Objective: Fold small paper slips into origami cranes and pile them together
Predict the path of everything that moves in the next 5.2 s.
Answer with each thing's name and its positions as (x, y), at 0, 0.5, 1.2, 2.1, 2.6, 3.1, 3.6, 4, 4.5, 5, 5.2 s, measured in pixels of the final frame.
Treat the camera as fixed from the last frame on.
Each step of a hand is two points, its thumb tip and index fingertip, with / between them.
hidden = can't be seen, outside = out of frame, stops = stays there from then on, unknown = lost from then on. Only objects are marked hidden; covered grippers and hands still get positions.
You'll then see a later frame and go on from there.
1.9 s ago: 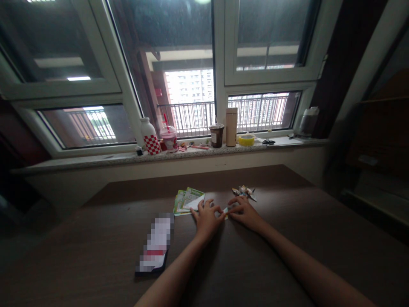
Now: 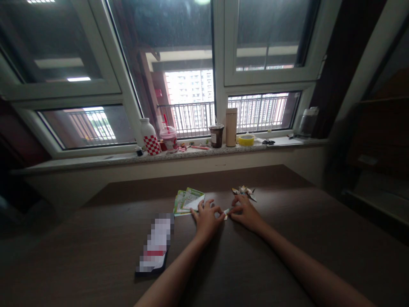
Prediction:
right hand: (231, 214)/(228, 215) (229, 215)/(226, 215) (232, 209)/(228, 208) (228, 210)/(228, 210) (228, 210)/(228, 209) (228, 209)/(228, 208) (230, 206)/(229, 207) (228, 212)/(228, 209) (229, 211)/(229, 209) (226, 215)/(228, 209) (228, 212)/(227, 208)

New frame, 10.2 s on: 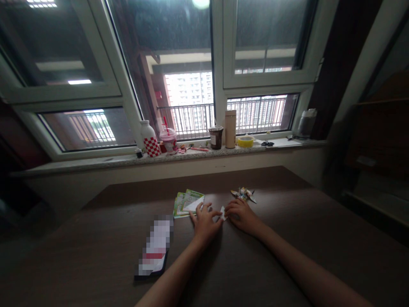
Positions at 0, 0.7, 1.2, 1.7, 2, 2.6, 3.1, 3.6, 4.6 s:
right hand: (230, 216)/(225, 218) (227, 217)/(225, 218) (225, 214)/(225, 215) (225, 212)/(227, 212) (226, 212)/(228, 212) (225, 212)/(226, 210) stops

